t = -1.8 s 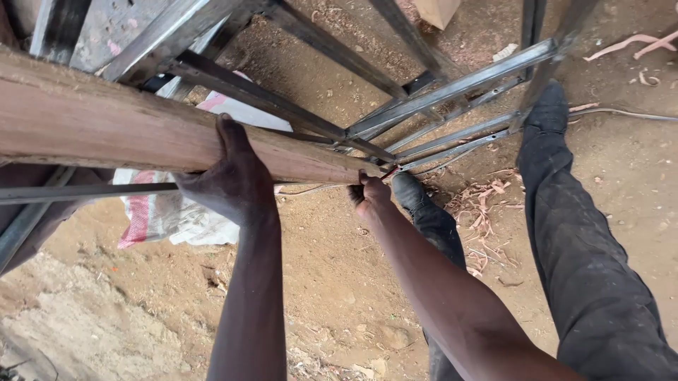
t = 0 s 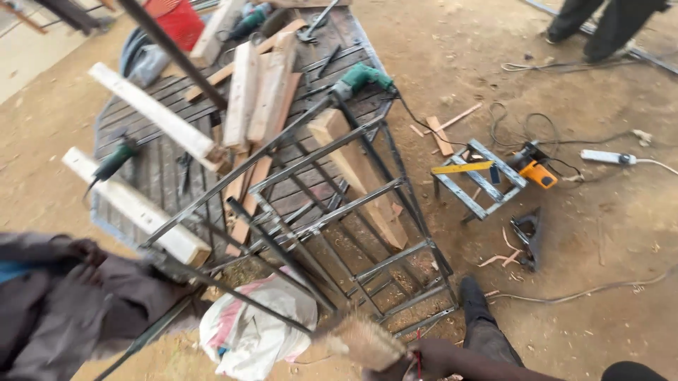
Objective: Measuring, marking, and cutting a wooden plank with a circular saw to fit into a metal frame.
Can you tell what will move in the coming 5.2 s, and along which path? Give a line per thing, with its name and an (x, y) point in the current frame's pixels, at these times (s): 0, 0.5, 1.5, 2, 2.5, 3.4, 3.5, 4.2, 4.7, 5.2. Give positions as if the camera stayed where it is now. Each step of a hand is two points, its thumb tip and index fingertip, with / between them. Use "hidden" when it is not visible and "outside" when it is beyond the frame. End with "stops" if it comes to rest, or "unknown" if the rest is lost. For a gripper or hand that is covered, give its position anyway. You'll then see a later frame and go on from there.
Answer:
long pale wooden plank: (358, 341) (387, 253) (628, 172) (588, 150) (598, 155) (625, 100) (609, 102) (504, 176) (487, 188) (481, 178)
red and black pencil: (418, 355) (457, 338) outside (615, 210) hidden hidden hidden hidden (516, 171) (514, 161)
yellow try square with black handle: (471, 167) (471, 167) (471, 167) (471, 167) (471, 167) (471, 167) (471, 167) (471, 167) (471, 167) (486, 156)
left hand: (414, 357)/(401, 365) (408, 365)/(374, 338) (532, 358)/(447, 343) (468, 370)/(424, 358) (476, 372)/(418, 358) (565, 249)/(514, 245) (550, 248)/(497, 241) (517, 246)/(488, 250) (501, 244)/(477, 249) (495, 224)/(471, 230)
right hand: (410, 368)/(418, 359) (433, 342)/(445, 338) (659, 163)/(638, 164) (577, 205)/(571, 213) (606, 152)/(604, 157) (618, 118)/(616, 123) (605, 123)/(598, 128) (549, 157)/(546, 165) (505, 171)/(515, 170) (499, 164)/(508, 162)

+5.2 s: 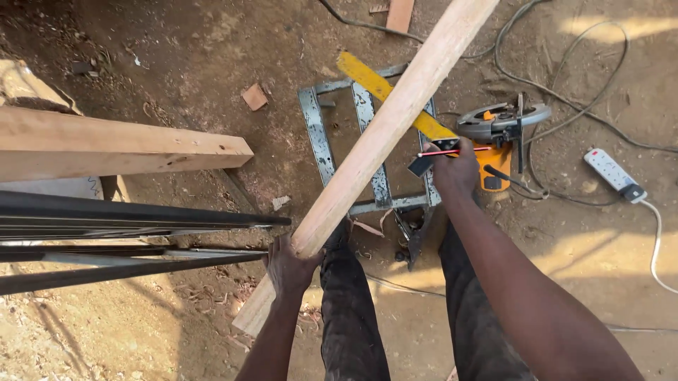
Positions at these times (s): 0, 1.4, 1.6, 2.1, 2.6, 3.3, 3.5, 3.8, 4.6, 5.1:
long pale wooden plank: (366, 159) (396, 124) (401, 111) stops
red and black pencil: (451, 151) (467, 148) (450, 135) (445, 128) (446, 128) (489, 111) (491, 103) (484, 103) (457, 64) (485, 99)
yellow try square with black handle: (411, 112) (426, 98) (413, 85) (412, 78) stops
left hand: (328, 249)/(293, 234) (419, 182)/(380, 129) (445, 166)/(418, 107) (422, 151)/(419, 105) (422, 151)/(420, 107) stops
right hand: (423, 141)/(444, 142) (451, 140)/(459, 136) (435, 125)/(441, 126) (429, 122)/(437, 123) (429, 122)/(436, 123) (466, 108)/(464, 103) (466, 102)/(464, 97) (466, 101)/(460, 96) (436, 68)/(431, 69) (469, 103)/(455, 93)

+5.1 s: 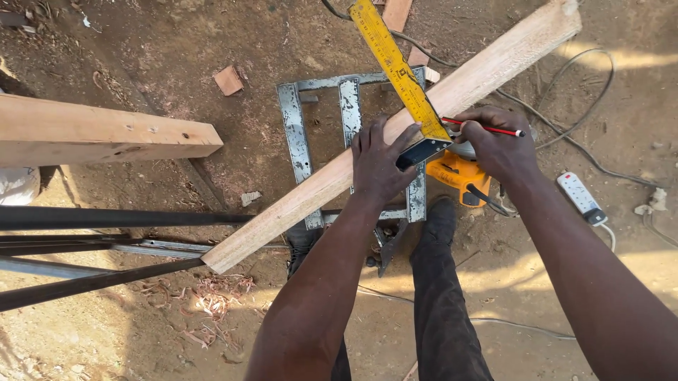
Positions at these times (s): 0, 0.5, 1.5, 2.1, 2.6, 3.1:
red and black pencil: (482, 127) (464, 88) (481, 138) (452, 63) (472, 114) (490, 136)
right hand: (465, 129)/(451, 116) (451, 108)/(443, 114) (466, 141)/(455, 129) (439, 74)/(435, 90) (453, 114)/(447, 100) (467, 130)/(460, 119)

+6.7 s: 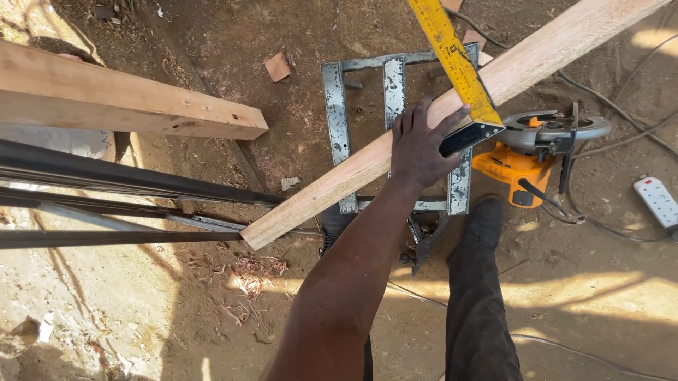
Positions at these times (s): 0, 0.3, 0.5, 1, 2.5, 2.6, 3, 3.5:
red and black pencil: hidden (676, 211) (537, 231) (531, 272) hidden hidden (378, 259) (358, 336)
yellow try square with black handle: (462, 73) (461, 71) (459, 70) (474, 81) outside outside outside outside
left hand: (457, 155)/(464, 109) (459, 154)/(464, 106) (457, 154)/(462, 106) (462, 166)/(473, 120) outside outside (236, 194)/(224, 173) (361, 320)/(367, 337)

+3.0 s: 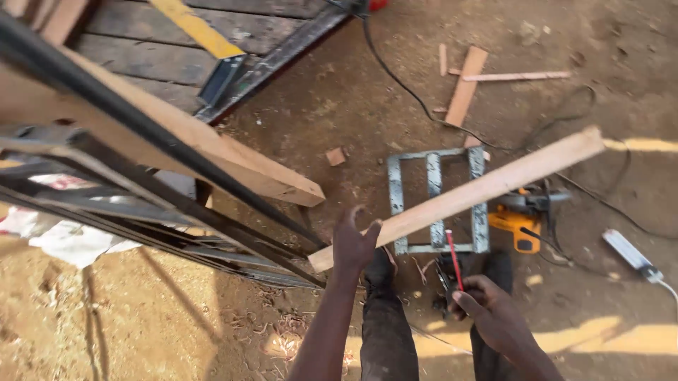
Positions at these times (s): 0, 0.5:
red and black pencil: (456, 265) (436, 336)
left hand: (376, 224)/(363, 215) (434, 328)/(440, 341)
right hand: (456, 298)/(456, 297) (457, 369)/(468, 380)

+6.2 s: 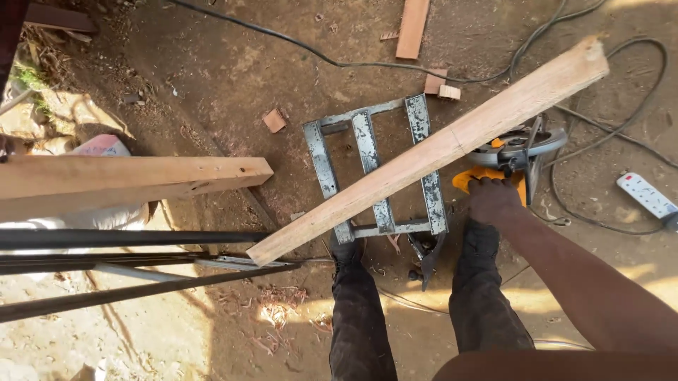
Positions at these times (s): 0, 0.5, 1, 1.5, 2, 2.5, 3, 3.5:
long pale wooden plank: (429, 155) (429, 155) (425, 152) (442, 150) (464, 152) stops
orange circular saw: (506, 164) (505, 165) (524, 163) (582, 255) (587, 310) outside outside (593, 319)
left hand: outside (366, 234)/(351, 213) (365, 206)/(353, 176) (380, 198)/(373, 166) (406, 229)/(382, 195) (637, 369)/outside (632, 372)/outside (595, 274)/(529, 311)
right hand: (472, 200)/(472, 188) (462, 198)/(470, 189) (495, 197)/(494, 185) (557, 293)/(553, 254) (569, 367)/(576, 317) outside outside outside/(524, 346)

